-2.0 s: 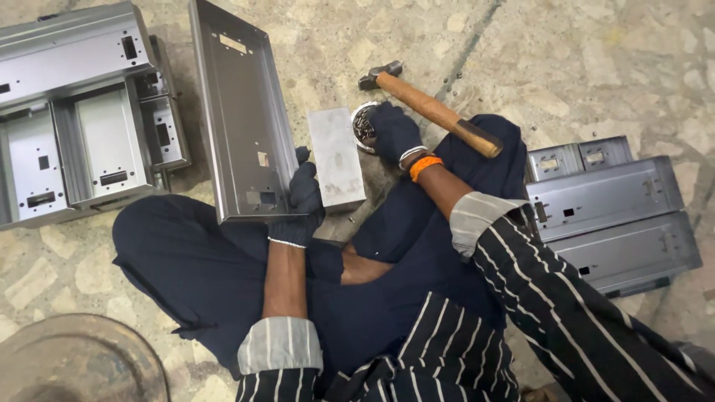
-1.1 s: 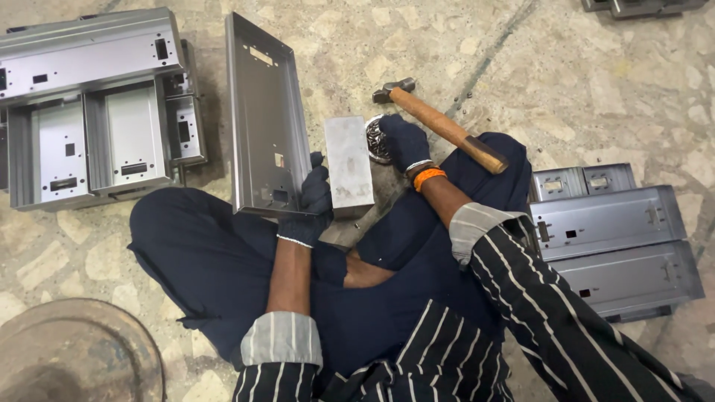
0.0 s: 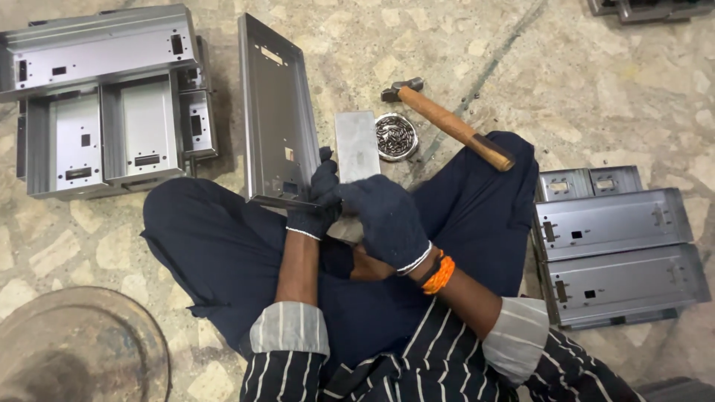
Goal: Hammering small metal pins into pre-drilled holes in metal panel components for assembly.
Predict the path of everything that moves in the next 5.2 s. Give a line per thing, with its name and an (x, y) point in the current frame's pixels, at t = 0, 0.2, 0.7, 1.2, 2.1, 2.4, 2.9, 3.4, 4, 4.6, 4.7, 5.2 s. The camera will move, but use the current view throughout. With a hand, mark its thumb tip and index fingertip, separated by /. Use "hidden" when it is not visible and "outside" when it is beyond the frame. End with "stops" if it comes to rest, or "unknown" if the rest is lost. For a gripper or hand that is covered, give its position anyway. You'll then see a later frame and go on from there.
long grey metal panel with cutouts: (279, 115) (278, 113) (277, 115) (272, 116) (279, 117) (274, 122) (352, 119) stops
left hand: (294, 160)/(327, 152) (294, 160)/(325, 152) (297, 159)/(325, 154) (294, 156)/(324, 152) (300, 157)/(326, 153) (289, 165)/(324, 156) (328, 160)/(329, 147) (335, 164)/(329, 148) stops
right hand: (354, 219)/(341, 192) (354, 216)/(344, 186) (360, 197)/(354, 177) (393, 196)/(401, 194) (376, 195)/(369, 174) (385, 192)/(384, 176) (394, 198)/(400, 171) (389, 200)/(397, 174) (389, 200)/(395, 175) (393, 197)/(398, 175) stops

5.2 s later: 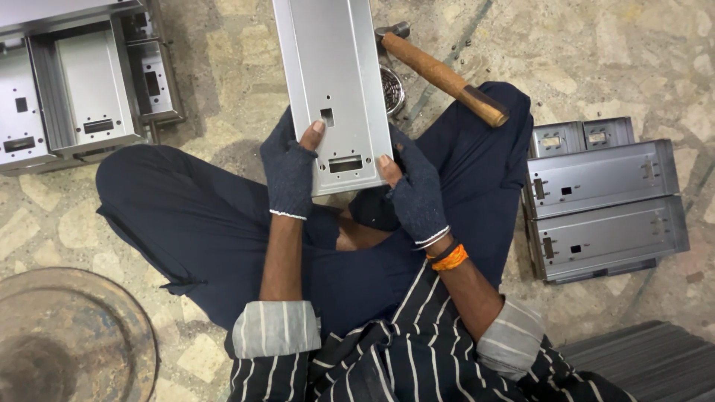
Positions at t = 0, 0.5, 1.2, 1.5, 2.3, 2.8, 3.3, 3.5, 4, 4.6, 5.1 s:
hammer with wooden handle: (437, 74) (437, 74) (437, 74) (437, 74) (443, 71) (448, 68) (430, 169) (413, 189) (416, 181) (414, 183) (432, 167)
right hand: (382, 156)/(386, 131) (382, 157)/(386, 130) (382, 157)/(387, 131) (381, 157)/(387, 131) (426, 72)/(427, 48) (427, 83)/(438, 70) (414, 211)/(432, 180) (410, 212)/(425, 189) (408, 208)/(426, 189) (406, 211)/(420, 193) (417, 208)/(434, 178)

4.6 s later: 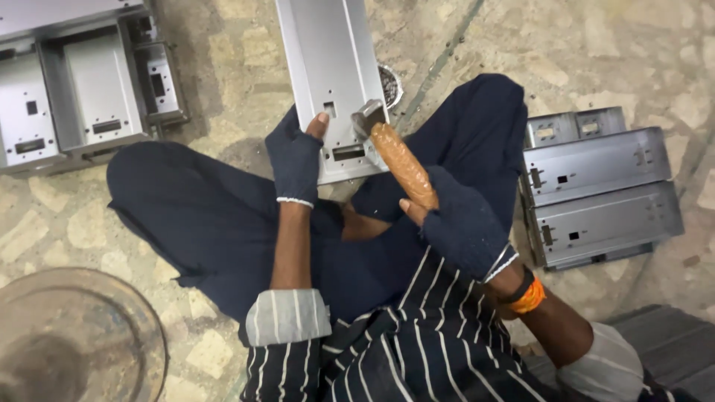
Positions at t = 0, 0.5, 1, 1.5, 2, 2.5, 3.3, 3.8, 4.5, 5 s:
long grey metal panel with cutouts: (332, 65) (332, 66) (336, 64) (338, 66) (331, 64) (335, 64) (278, 66) (219, 87) (241, 76) (256, 82)
hammer with wooden handle: (410, 176) (428, 159) (412, 171) (405, 185) (385, 189) (386, 195) (434, 67) (428, 62) stops
left hand: (324, 117)/(316, 104) (323, 119)/(315, 104) (327, 119)/(318, 104) (328, 121)/(320, 106) (318, 113)/(318, 105) (318, 115)/(316, 106) (275, 127)/(298, 114) (270, 139)/(298, 109) (273, 132)/(312, 109) (279, 136)/(313, 115)
right hand: (404, 205)/(416, 188) (415, 200)/(430, 171) (402, 201)/(417, 180) (401, 206)/(414, 180) (390, 206)/(402, 184) (395, 203)/(413, 175) (418, 72)/(422, 56) (383, 98)/(381, 93) (372, 86)/(374, 86) (385, 82)/(384, 80)

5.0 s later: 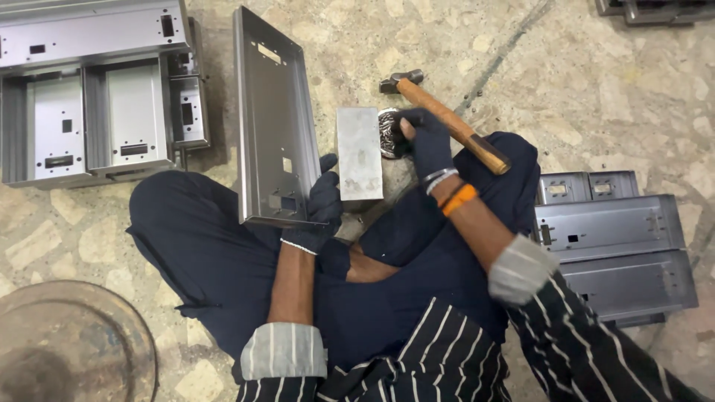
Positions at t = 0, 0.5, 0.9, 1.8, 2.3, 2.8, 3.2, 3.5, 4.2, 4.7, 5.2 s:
long grey metal panel with cutouts: (278, 121) (273, 118) (275, 117) (278, 113) (279, 114) (279, 114) (279, 116) (270, 116) (363, 127) stops
left hand: (295, 172)/(329, 154) (295, 169)/(330, 153) (299, 167)/(331, 153) (295, 167)/(332, 155) (296, 166)/(332, 156) (296, 165)/(333, 157) (293, 165)/(330, 159) (290, 175)/(327, 159) (331, 166)/(329, 149) (343, 167)/(332, 148) (340, 167)/(329, 150)
right hand: (400, 125)/(400, 123) (412, 146)/(408, 142) (396, 165)/(394, 164) (366, 191)/(364, 182) (365, 190)/(358, 175) (370, 161)/(368, 137) (368, 159)/(363, 134) (379, 163)/(380, 139) (407, 193)/(413, 169) (407, 198)/(418, 179) (407, 196)/(414, 175)

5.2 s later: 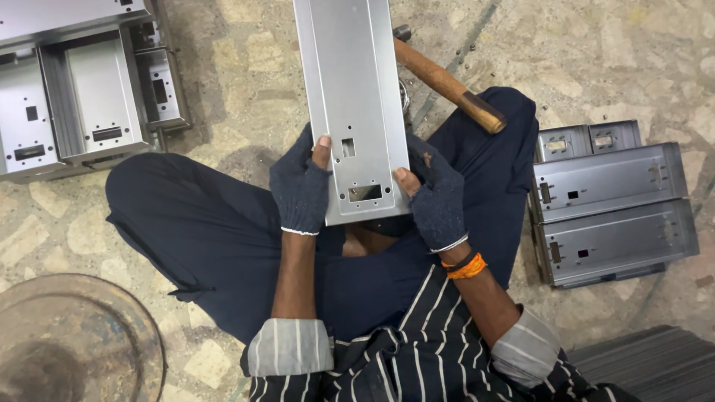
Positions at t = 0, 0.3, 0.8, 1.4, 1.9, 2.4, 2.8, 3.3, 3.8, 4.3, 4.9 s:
hammer with wooden handle: (441, 82) (441, 82) (441, 82) (441, 82) (441, 82) (441, 82) (441, 82) (441, 82) (441, 82) (439, 82) (455, 60)
right hand: (398, 167)/(406, 144) (397, 167)/(410, 145) (399, 164)/(409, 144) (397, 160)/(406, 141) (396, 161)/(404, 136) (397, 165)/(405, 141) (397, 165)/(403, 138) (396, 165)/(405, 142) (397, 165)/(404, 138) (419, 89)/(428, 66) (431, 63)/(444, 56)

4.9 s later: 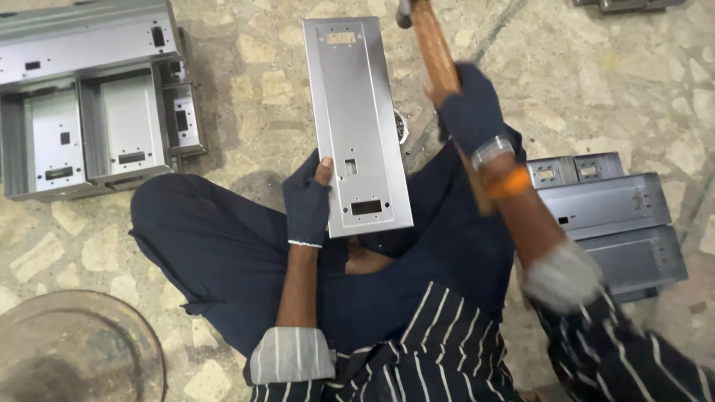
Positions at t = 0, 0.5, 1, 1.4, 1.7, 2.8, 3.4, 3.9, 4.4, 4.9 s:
hammer with wooden handle: (449, 92) (418, 165) (408, 180) (409, 203) (409, 207) (550, 91) (610, 92) (441, 142) (490, 120) (448, 163)
right hand: (428, 95)/(439, 88) (410, 199)/(427, 186) (407, 204)/(421, 192) (406, 231)/(414, 211) (406, 236)/(415, 217) (455, 158)/(468, 144) (466, 156)/(486, 125) (419, 185)/(441, 165) (453, 174)/(472, 153) (438, 210)/(451, 185)

